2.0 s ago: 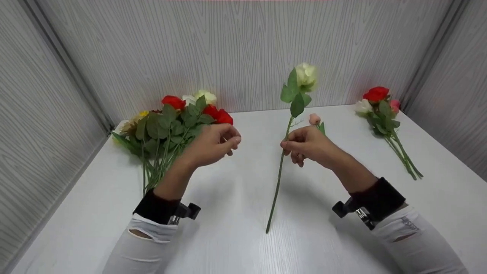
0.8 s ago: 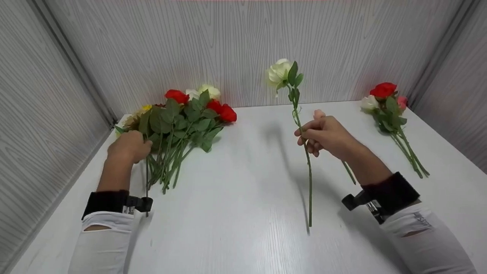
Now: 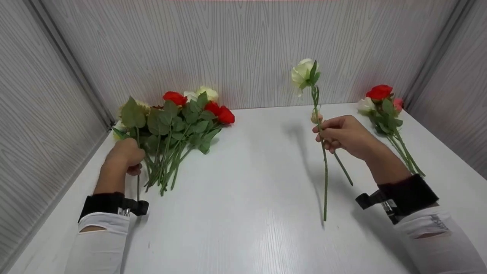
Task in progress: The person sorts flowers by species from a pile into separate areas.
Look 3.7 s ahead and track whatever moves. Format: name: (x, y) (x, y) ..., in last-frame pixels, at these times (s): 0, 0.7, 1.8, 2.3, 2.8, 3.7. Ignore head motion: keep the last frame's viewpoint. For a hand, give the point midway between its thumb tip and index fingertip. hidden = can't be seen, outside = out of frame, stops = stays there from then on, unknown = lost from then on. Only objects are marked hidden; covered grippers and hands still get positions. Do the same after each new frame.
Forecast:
cream white rose: (316, 109) (350, 109) (401, 106) (403, 117) (404, 128) (405, 110)
cream sunflower: (137, 131) (136, 117) (155, 100) (174, 104) (183, 106) hidden
left hand: (138, 153) (139, 143) (155, 119) (170, 122) (178, 124) unknown
right hand: (313, 129) (347, 128) (399, 123) unknown

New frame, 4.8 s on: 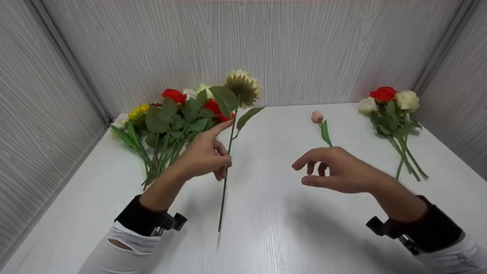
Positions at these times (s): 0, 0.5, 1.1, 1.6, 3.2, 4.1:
cream sunflower: (233, 129) (256, 137) (262, 136) (263, 134) (271, 135) (271, 145)
left hand: (230, 136) (253, 149) (260, 152) (242, 141) (144, 152) (138, 154)
right hand: (295, 172) (263, 209) (258, 210) (263, 193) (282, 168) (281, 178)

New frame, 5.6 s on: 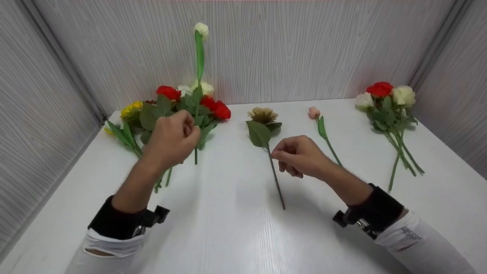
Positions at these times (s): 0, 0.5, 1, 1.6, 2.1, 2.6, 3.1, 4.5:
white tulip: (199, 91) (267, 117) (283, 125) (284, 119) (290, 115) (308, 116) (319, 118) (326, 134)
left hand: (192, 127) (238, 162) (253, 175) (248, 166) (216, 137) (181, 118) (161, 114) (141, 151)
right hand: (270, 154) (263, 159) (262, 162) (270, 155) (284, 143) (308, 134) (321, 135) (332, 145)

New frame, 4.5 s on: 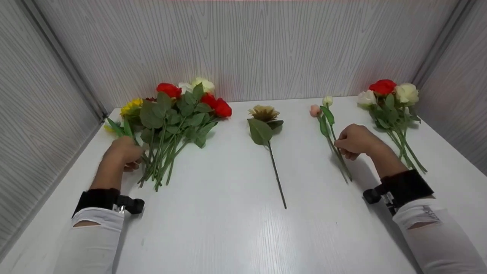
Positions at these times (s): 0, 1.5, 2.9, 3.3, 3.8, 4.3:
pink tulip: (127, 133) (137, 112) (231, 98) (259, 112) (287, 130) (290, 124)
left hand: (141, 149) (138, 124) (214, 141) (235, 159) (250, 179) (248, 169)
right hand: (334, 144) (332, 139) (297, 130) (279, 145) (265, 162) (272, 156)

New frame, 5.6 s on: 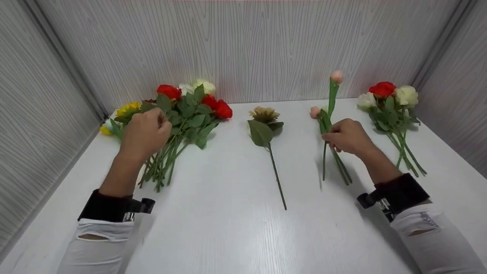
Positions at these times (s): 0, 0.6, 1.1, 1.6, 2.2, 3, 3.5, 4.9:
pink tulip: (329, 122) (333, 132) (329, 140) (330, 135) stops
blue and white tulip: (119, 131) (119, 131) (125, 139) (125, 139) (103, 114) (149, 103) (182, 116) (250, 155)
left hand: (160, 121) (138, 134) (140, 150) (134, 157) (115, 122) (161, 114) (195, 125) (260, 163)
right hand: (322, 137) (333, 142) (335, 150) (335, 153) (334, 153) (321, 144) (294, 151) (264, 193)

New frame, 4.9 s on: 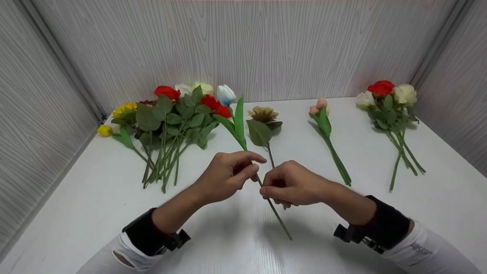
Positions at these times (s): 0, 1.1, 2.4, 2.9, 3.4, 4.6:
blue and white tulip: (247, 155) (295, 132) (319, 140) stops
yellow sunflower: (126, 113) (126, 113) (126, 113) (120, 118) (118, 120) (133, 64)
yellow tulip: (124, 139) (124, 139) (124, 139) (117, 137) (107, 146) (110, 146)
left hand: (259, 162) (207, 126) (143, 150) (141, 160) (141, 161) (148, 126)
right hand: (263, 192) (298, 157) (330, 154) stops

